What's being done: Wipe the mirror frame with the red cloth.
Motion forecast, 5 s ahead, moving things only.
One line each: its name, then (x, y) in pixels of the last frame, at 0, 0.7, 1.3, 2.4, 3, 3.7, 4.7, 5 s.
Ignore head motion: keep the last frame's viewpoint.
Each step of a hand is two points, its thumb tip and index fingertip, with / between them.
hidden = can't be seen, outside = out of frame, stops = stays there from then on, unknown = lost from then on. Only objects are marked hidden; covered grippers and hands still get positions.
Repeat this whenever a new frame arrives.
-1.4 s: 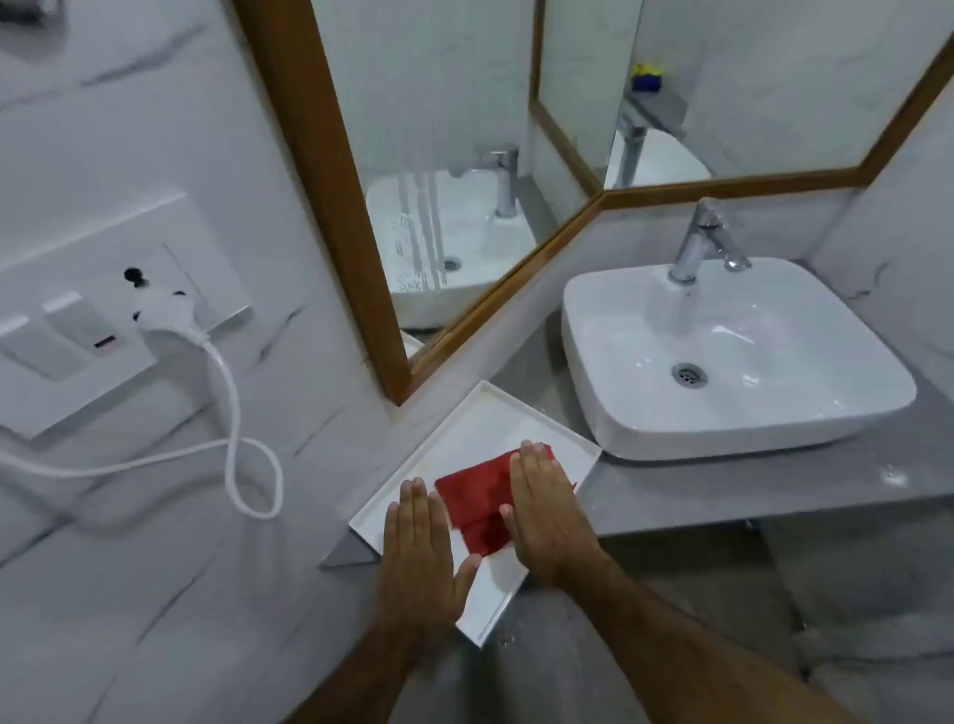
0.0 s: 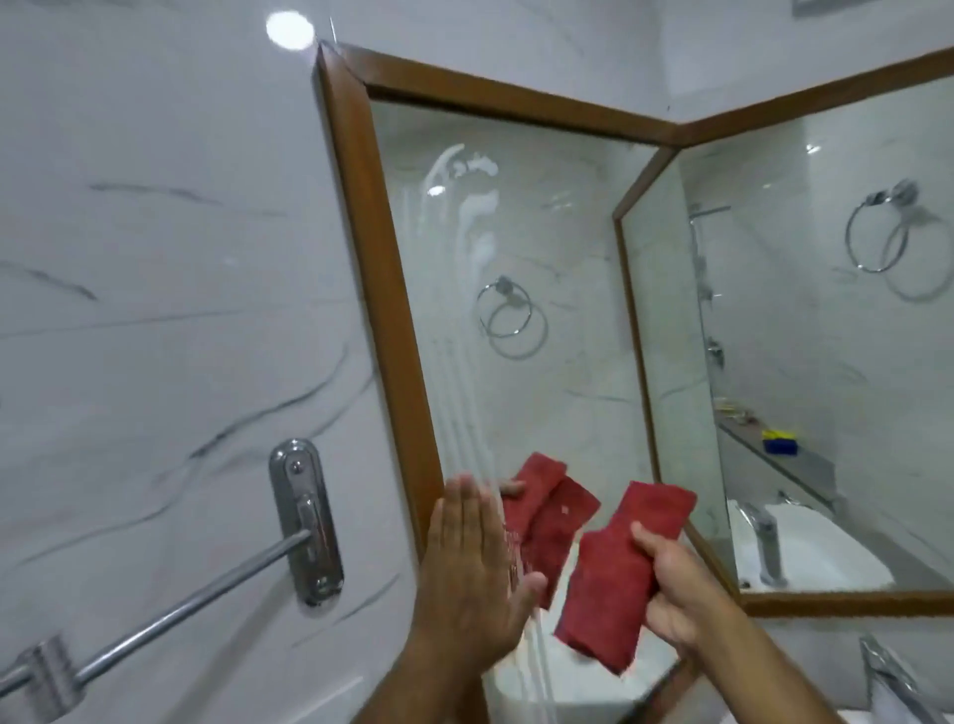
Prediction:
red cloth: (622, 575) (536, 210) (468, 251) (477, 346) (476, 394) (504, 543) (525, 613) (550, 702)
left hand: (536, 570)/(479, 492) (405, 256)/(363, 128) (400, 354)/(360, 165) (421, 423)/(376, 257) (431, 493)/(392, 320) (455, 598)/(402, 439) (487, 685)/(434, 546) (484, 723)/(445, 581)
right hand: (626, 532)/(602, 537) (496, 149)/(517, 142) (410, 283)/(418, 209) (419, 386)/(428, 318) (428, 422)/(441, 365) (468, 584)/(457, 526) (500, 640)/(481, 606) (543, 717)/(522, 667)

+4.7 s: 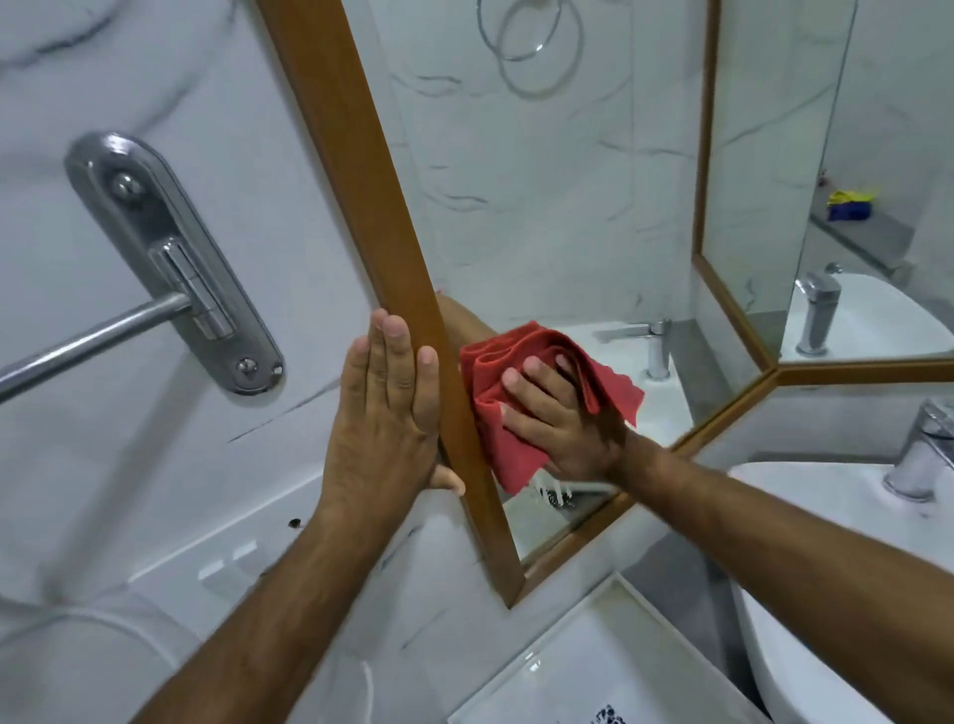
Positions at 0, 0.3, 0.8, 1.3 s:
red cloth: (540, 397) (564, 475) (571, 530) (607, 718)
left hand: (493, 471)/(414, 323) (492, 501)/(433, 366) (502, 473)/(453, 383) (533, 626)/(492, 521)
right hand: (509, 424)/(486, 390) (556, 487)/(536, 445) (559, 570)/(523, 545) (603, 639)/(585, 629)

